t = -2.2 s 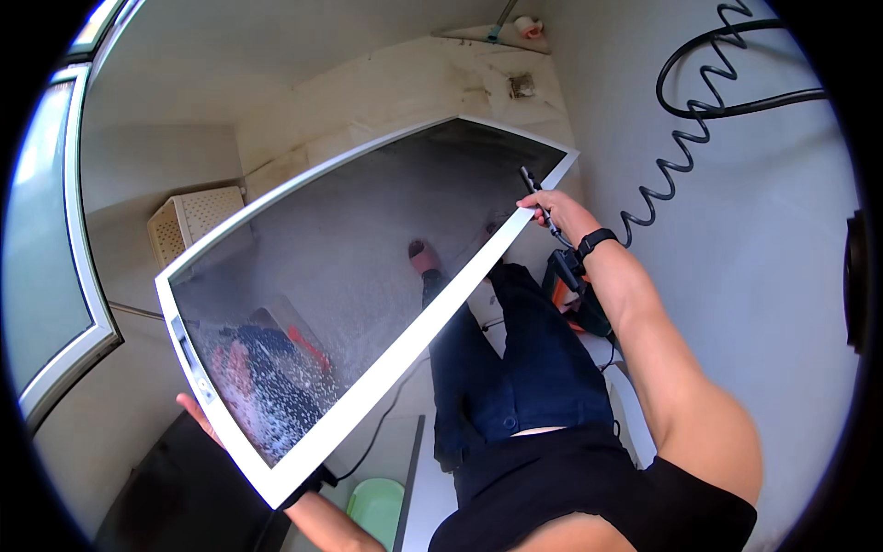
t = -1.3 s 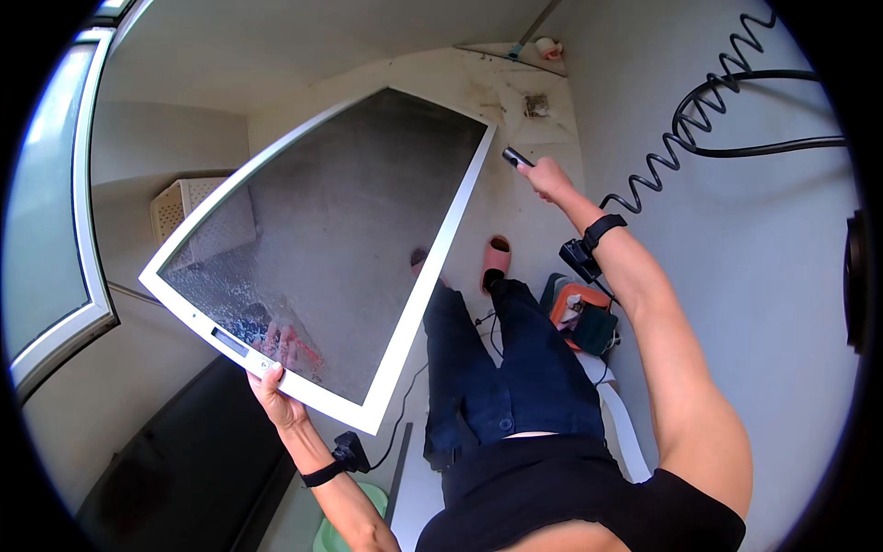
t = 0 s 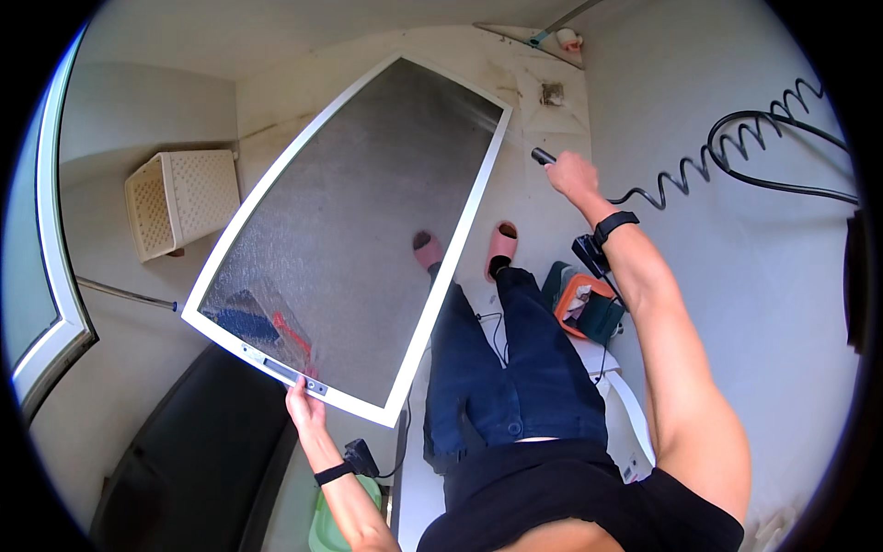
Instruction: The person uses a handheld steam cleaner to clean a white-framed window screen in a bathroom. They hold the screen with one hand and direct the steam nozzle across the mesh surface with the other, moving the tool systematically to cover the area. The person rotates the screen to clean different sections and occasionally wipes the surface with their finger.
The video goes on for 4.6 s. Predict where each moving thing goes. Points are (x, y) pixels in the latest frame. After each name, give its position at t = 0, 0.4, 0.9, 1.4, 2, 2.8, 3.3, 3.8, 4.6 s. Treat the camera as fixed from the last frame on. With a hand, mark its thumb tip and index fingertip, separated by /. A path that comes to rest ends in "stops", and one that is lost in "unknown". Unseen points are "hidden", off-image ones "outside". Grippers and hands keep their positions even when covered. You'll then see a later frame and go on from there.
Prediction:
white-framed window screen: (359, 224) (360, 217) (373, 224) (369, 217) (356, 215) (347, 221) (352, 210) (358, 204) (457, 120)
handheld spray nozzle with coiled hose: (550, 161) (547, 158) (558, 152) (544, 147) (574, 166) (558, 156) (560, 145) (572, 133) (589, 137)
left hand: (300, 376)/(301, 372) (294, 374)/(296, 371) (297, 378)/(298, 380) (289, 383)/(285, 384) (269, 381)/(271, 383) (260, 393)/(255, 394) (257, 388)/(253, 397) (269, 381)/(264, 389) (455, 98)/(469, 87)
right hand: (550, 162)/(565, 164) (546, 165)/(561, 167) (555, 159)/(572, 166) (546, 150)/(564, 158) (571, 169)/(585, 175) (560, 160)/(571, 168) (562, 149)/(571, 153) (575, 136)/(582, 138) (591, 144)/(599, 146)

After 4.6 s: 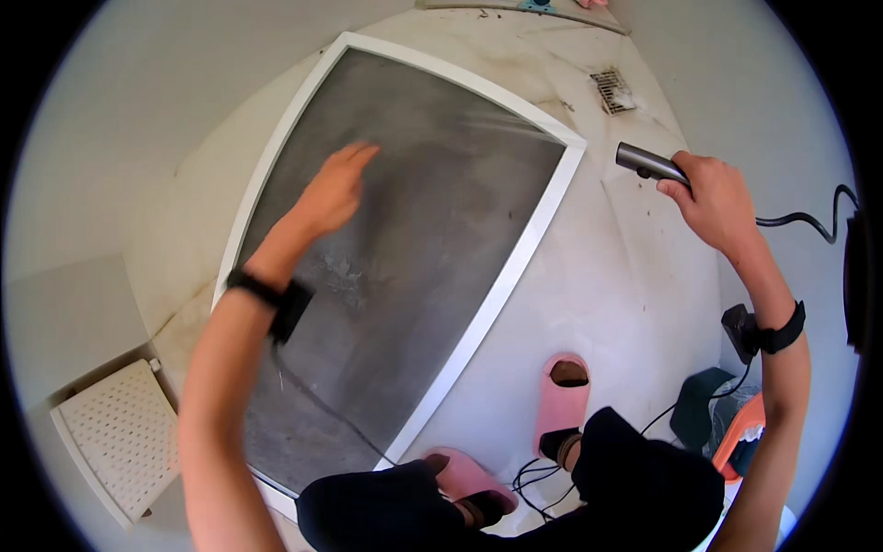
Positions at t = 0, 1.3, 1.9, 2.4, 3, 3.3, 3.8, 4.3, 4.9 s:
handheld spray nozzle with coiled hose: (660, 167) (671, 179) (679, 183) (678, 187) (690, 191) (687, 189) (696, 187) (688, 189) (741, 205)
left hand: (354, 183)/(375, 147) (339, 124)/(365, 90) (337, 123)/(362, 87) (339, 117)/(360, 79) (347, 131)/(368, 91) (346, 125)/(361, 81) (350, 140)/(365, 96) (358, 114)/(359, 72) (343, 159)/(353, 123)
right hand: (668, 187)/(688, 183) (679, 204)/(706, 202) (687, 210)/(714, 208) (687, 212)/(716, 213) (697, 218)/(724, 219) (695, 222)/(722, 219) (702, 215)/(729, 214) (698, 220)/(727, 221) (746, 233)/(769, 237)

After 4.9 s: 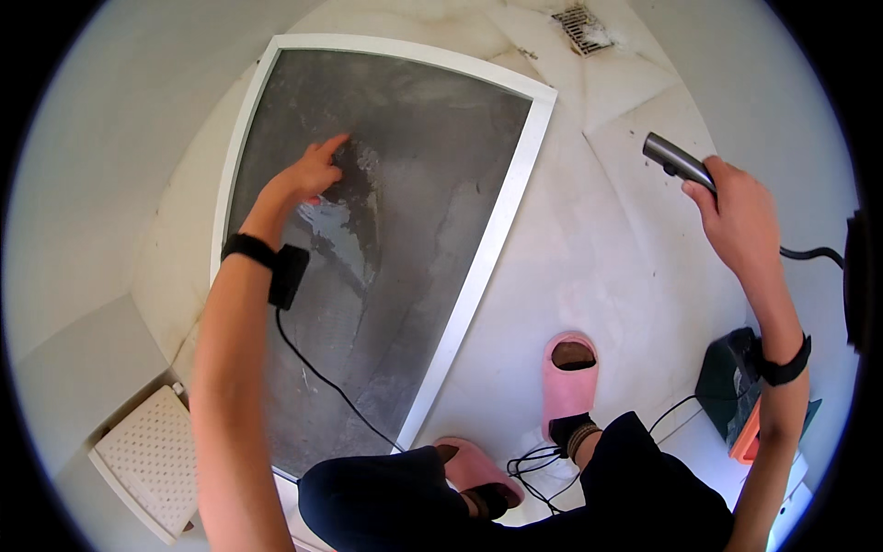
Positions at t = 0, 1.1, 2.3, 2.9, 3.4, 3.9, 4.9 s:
white-framed window screen: (370, 232) (373, 237) (388, 253) (380, 295) (362, 307) (357, 323) (334, 394)
handheld spray nozzle with coiled hose: (684, 164) (602, 212) (709, 215) (737, 310) (765, 60) hidden hidden
left hand: (338, 174)/(342, 142) (337, 476)/(337, 479) (329, 489)/(337, 492) (311, 524)/(319, 527) (309, 547)/(318, 546) outside outside
right hand: (692, 185)/(714, 184) (622, 221)/(647, 203) (714, 247)/(748, 235) (764, 333)/(798, 311) unknown

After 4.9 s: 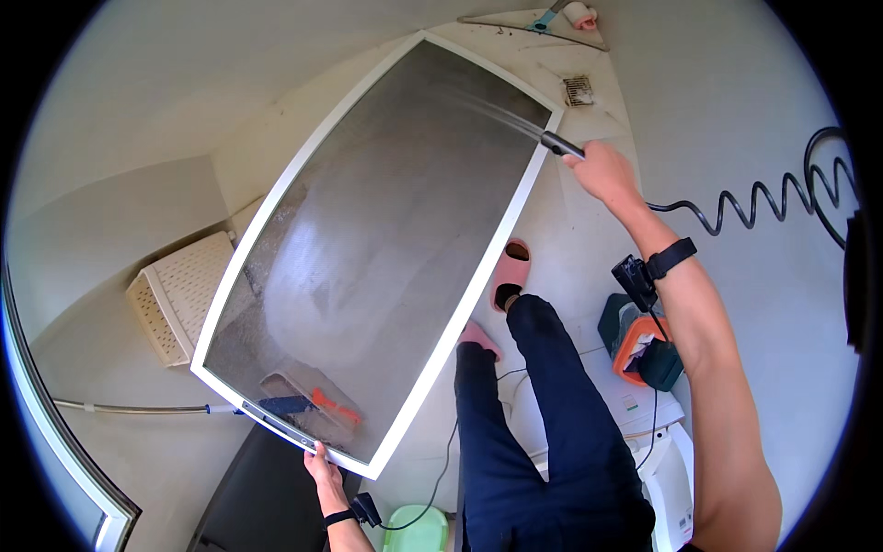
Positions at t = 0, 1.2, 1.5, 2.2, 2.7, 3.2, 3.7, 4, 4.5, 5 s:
white-framed window screen: (373, 248) (363, 282) (367, 282) (369, 285) (363, 285) (362, 281) (369, 252) (369, 246) stops
handheld spray nozzle with coiled hose: (567, 148) (572, 258) (601, 251) (550, 249) (542, 222) (545, 180) (558, 158) (554, 140) (556, 135) (534, 101)
left hand: (319, 441)/(317, 440) (333, 423)/(325, 415) (337, 426)/(324, 418) (335, 429)/(323, 420) (336, 421)/(325, 418) (335, 427)/(322, 424) stops
right hand: (565, 161)/(583, 167) (571, 270)/(588, 270) (599, 260)/(612, 262) (562, 258)/(576, 254) (552, 231)/(563, 227) (551, 189)/(559, 189) (570, 163)/(577, 163) (569, 145)/(575, 145) (569, 144)/(573, 142) (546, 111)/(550, 110)

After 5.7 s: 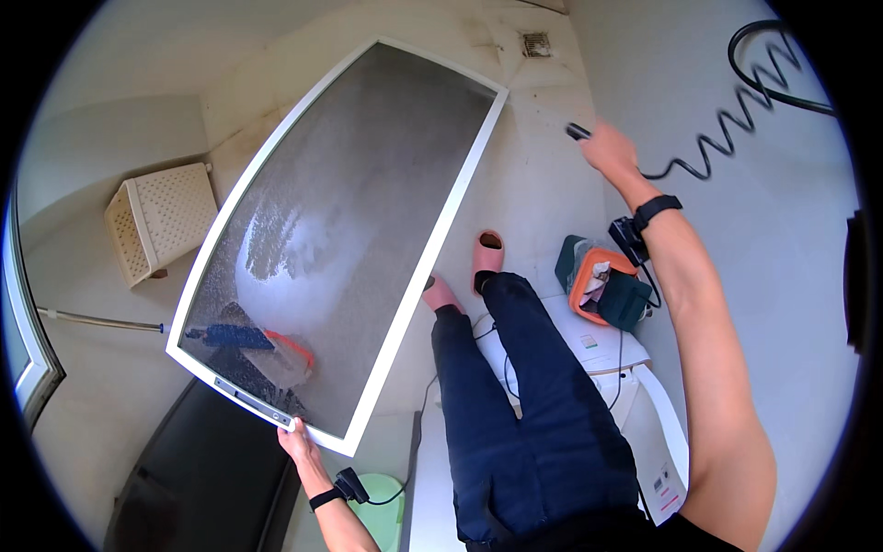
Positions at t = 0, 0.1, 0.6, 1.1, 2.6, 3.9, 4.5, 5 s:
white-framed window screen: (338, 235) (338, 237) (331, 238) (324, 259) (293, 350) (316, 375) (326, 382) (332, 394)
handheld spray nozzle with coiled hose: (582, 135) (601, 142) (590, 171) (527, 216) (391, 313) (492, 334) (498, 335) (545, 313)
left hand: (298, 417)/(290, 415) (299, 419)/(291, 416) (297, 415)/(288, 411) (299, 415)/(288, 406) (303, 430)/(279, 399) (290, 454)/(278, 416) (290, 460)/(277, 420) (301, 459)/(273, 428)
right hand: (589, 138)/(594, 135) (611, 152)/(615, 152) (594, 181)/(604, 183) (530, 232)/(544, 229) (402, 328)/(416, 313) (492, 347)/(511, 339) (509, 346)/(525, 339) (550, 326)/(563, 319)

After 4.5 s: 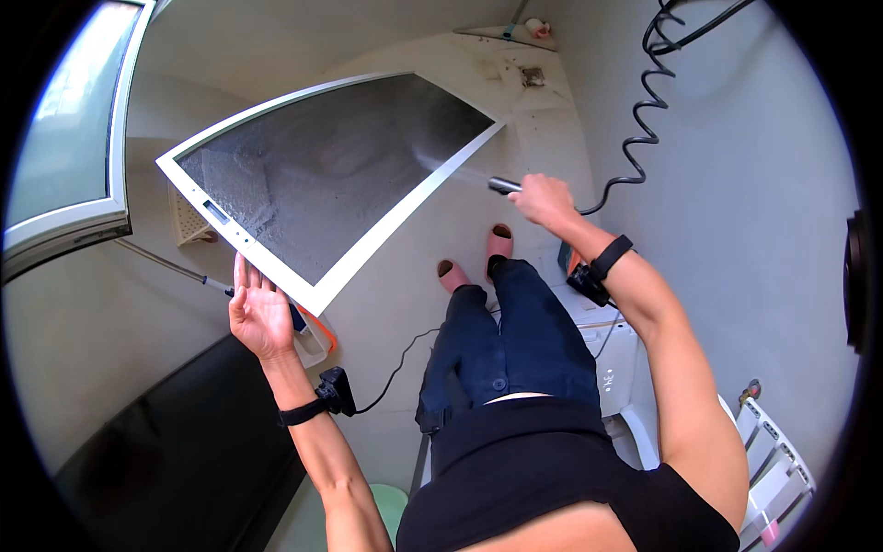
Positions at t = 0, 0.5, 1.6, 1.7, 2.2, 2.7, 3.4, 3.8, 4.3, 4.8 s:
white-framed window screen: (328, 168) (332, 180) (330, 227) (331, 212) (345, 207) (353, 213) (325, 187) (370, 123) (381, 125) (394, 135)
handheld spray nozzle with coiled hose: (509, 186) (550, 184) (536, 240) (515, 234) (496, 260) (466, 260) (447, 218) (449, 191) (416, 188) (408, 192)
left hand: (240, 291)/(243, 249) (256, 293)/(235, 248) (273, 254)/(276, 230) (272, 225)/(278, 204) (263, 201)/(257, 170) (278, 193)/(268, 156) (252, 149)/(241, 115) (325, 74)/(308, 8) (333, 81)/(306, 10) (356, 98)/(314, 21)
right hand: (522, 193)/(537, 192) (557, 194)/(568, 194) (534, 243)/(543, 247) (514, 245)/(525, 249) (496, 272)/(505, 274) (463, 273)/(475, 276) (443, 233)/(460, 238) (439, 202)/(454, 207) (414, 202)/(427, 206) (405, 200)/(415, 209)

